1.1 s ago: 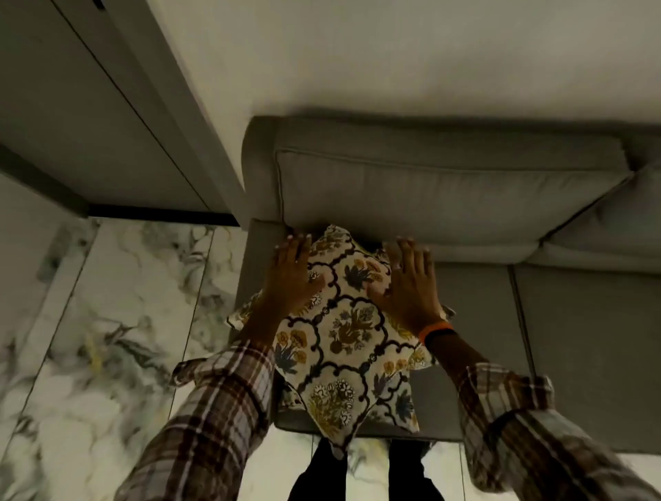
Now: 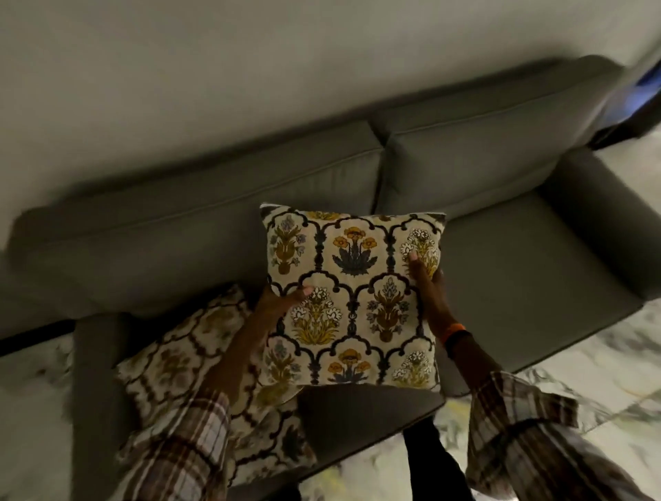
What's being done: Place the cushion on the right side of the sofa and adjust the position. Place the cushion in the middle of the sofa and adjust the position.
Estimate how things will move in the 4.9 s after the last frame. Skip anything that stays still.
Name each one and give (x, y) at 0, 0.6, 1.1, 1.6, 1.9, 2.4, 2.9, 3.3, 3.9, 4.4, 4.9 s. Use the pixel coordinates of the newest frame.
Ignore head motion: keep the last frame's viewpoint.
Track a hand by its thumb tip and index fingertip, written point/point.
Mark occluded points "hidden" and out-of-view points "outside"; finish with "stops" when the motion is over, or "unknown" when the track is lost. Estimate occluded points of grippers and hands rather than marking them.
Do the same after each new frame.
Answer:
floral patterned cushion: (353, 297) (499, 223) (526, 188) (530, 205) stops
floral patterned cushion: (191, 364) (191, 364) (191, 364) (191, 364) (191, 364) (191, 364) (230, 376) (327, 317) (370, 246) (385, 259) (385, 259)
left hand: (311, 293)/(287, 275) (520, 231)/(514, 210) (533, 207)/(527, 195) (522, 233)/(497, 209) (427, 277)/(406, 258) (226, 326)/(198, 314) (168, 375)/(140, 393) (312, 324)/(277, 314) (388, 266)/(345, 256) (381, 275)/(334, 264) (241, 365)/(209, 356)
right hand: (409, 252)/(407, 253) (583, 189)/(585, 189) (595, 164)/(597, 166) (549, 223)/(561, 229) (441, 272)/(454, 260) (256, 321)/(276, 296) (231, 330)/(250, 318) (357, 304)/(368, 285) (417, 258)/(413, 229) (412, 265)/(440, 246) (271, 369)/(292, 341)

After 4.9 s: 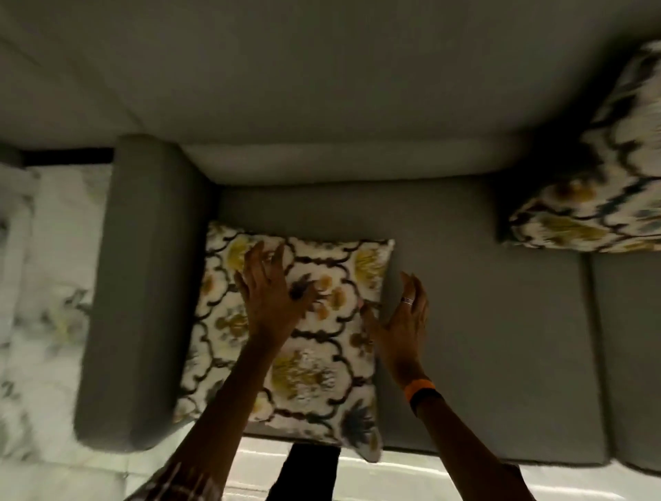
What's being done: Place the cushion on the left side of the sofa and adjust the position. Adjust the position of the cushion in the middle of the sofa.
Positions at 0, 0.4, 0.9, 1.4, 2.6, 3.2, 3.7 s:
floral patterned cushion: (289, 336) (292, 329) (277, 261) (257, 172) (399, 195) (399, 195) hidden
left hand: (318, 282)/(276, 248) (245, 283)/(219, 275) unknown
right hand: (358, 304)/(401, 274) (328, 289)/(359, 273) unknown

